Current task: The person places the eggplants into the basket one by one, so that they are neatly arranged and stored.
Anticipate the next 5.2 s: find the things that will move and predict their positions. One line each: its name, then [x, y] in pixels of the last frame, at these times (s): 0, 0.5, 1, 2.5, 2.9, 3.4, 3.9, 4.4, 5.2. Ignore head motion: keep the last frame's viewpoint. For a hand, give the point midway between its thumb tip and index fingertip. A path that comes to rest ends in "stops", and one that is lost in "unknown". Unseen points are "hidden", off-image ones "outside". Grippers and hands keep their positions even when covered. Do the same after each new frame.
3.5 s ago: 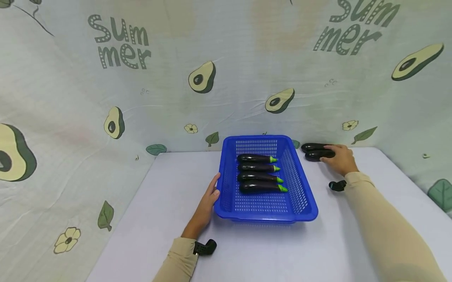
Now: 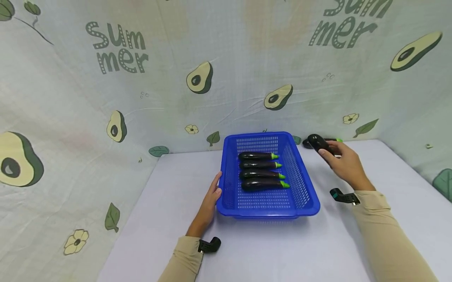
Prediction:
dark purple eggplant: [321, 146] [317, 149] [312, 149] [298, 152] [281, 155] [265, 162] [261, 168] [260, 176] [262, 187]
right hand: [329, 147] [325, 146] [320, 145] [300, 151] [282, 155] [268, 162] [264, 169] [261, 178] [261, 187]

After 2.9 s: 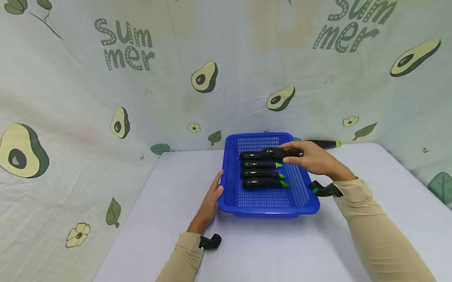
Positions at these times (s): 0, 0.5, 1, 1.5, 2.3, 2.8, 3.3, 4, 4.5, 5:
dark purple eggplant: [283, 154] [267, 161] [263, 167] [262, 174] [264, 185] [265, 186] [264, 187] [265, 190] [264, 194] [264, 194]
right hand: [284, 154] [270, 161] [265, 168] [262, 177] [262, 186] [264, 188] [264, 189] [264, 190] [263, 187] [276, 156]

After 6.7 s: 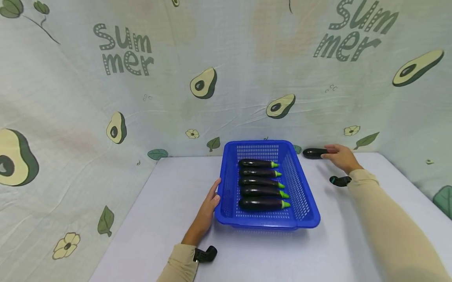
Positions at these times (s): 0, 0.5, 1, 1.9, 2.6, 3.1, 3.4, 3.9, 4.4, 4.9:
dark purple eggplant: [320, 154] [319, 153] [318, 154] [320, 155] [319, 158] [321, 157] [323, 156] [328, 159] stops
right hand: [328, 151] [323, 153] [322, 154] [318, 156] [321, 158] [324, 157] [327, 155] stops

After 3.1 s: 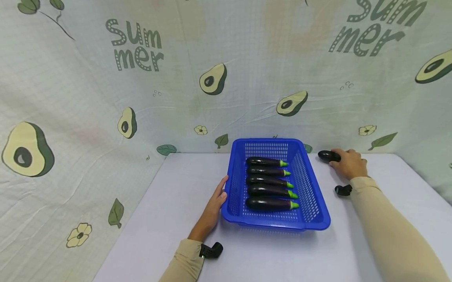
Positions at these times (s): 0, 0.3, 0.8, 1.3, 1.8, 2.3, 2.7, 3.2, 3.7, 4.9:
dark purple eggplant: [333, 157] [336, 156] [341, 159] [342, 160] [340, 159] [333, 160] [331, 159] [323, 160] [313, 159] [282, 164]
right hand: [337, 157] [340, 155] [343, 157] [344, 159] [342, 157] [335, 157] [334, 157] [325, 160] [313, 160] [281, 166]

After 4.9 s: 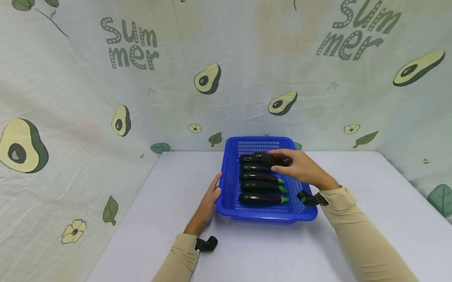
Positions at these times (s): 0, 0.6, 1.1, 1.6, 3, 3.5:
dark purple eggplant: [274, 160] [265, 175] [262, 182] [263, 188] [263, 199] [262, 200]
right hand: [273, 162] [266, 177] [266, 184] [265, 189] [268, 199] [268, 201]

